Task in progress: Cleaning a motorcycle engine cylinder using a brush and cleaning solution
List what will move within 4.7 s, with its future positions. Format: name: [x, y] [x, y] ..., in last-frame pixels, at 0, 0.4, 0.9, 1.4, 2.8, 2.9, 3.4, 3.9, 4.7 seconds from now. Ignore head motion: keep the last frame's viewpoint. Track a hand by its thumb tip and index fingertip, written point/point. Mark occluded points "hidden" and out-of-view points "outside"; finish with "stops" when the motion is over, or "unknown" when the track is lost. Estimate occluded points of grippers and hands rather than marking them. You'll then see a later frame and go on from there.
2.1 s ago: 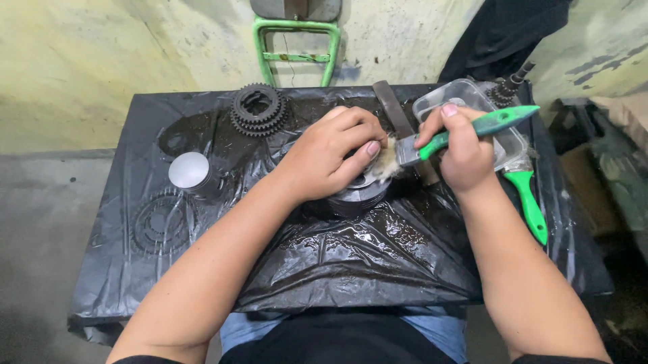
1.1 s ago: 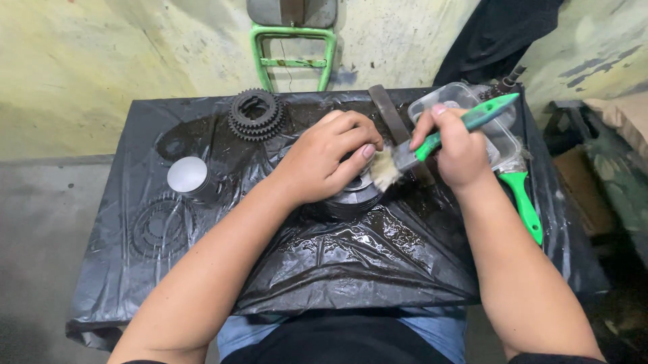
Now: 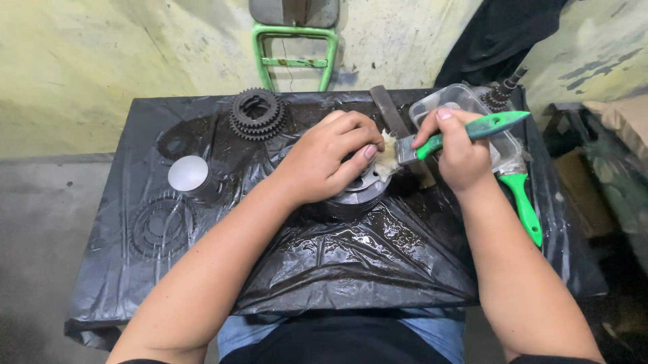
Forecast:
right hand: [441, 108]/[417, 142] [440, 107]/[417, 140] [442, 106]/[418, 139] [448, 100]/[417, 132] [442, 102]/[416, 139] [444, 101]/[416, 138] [441, 101]/[409, 131] [435, 110]/[404, 138] [448, 110]/[427, 67]

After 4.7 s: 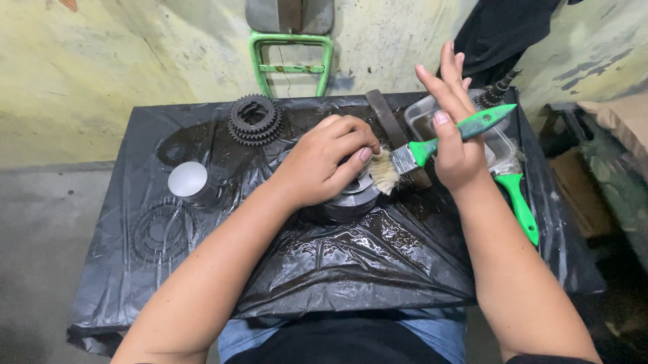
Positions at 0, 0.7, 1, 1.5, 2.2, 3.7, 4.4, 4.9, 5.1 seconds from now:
right hand: [439, 112]/[418, 70] [437, 106]/[405, 130] [430, 103]/[406, 123] [425, 114]/[406, 142] [434, 107]/[410, 135] [433, 104]/[407, 129] stops

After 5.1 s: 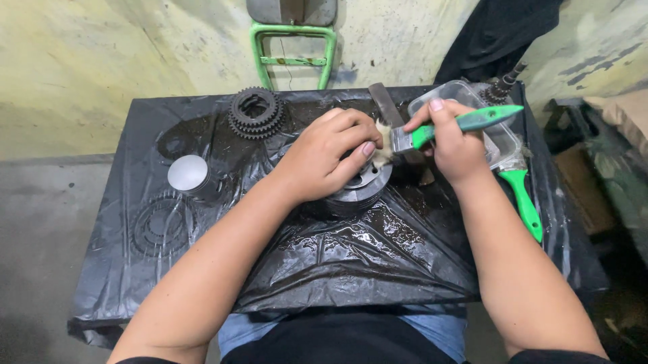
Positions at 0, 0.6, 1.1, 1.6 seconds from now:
green-handled paintbrush: [449, 127] [442, 130] [458, 109] [455, 103]
right hand: [434, 100]/[409, 126] [431, 102]/[407, 133] [455, 81]/[431, 88] [441, 85]/[432, 85]

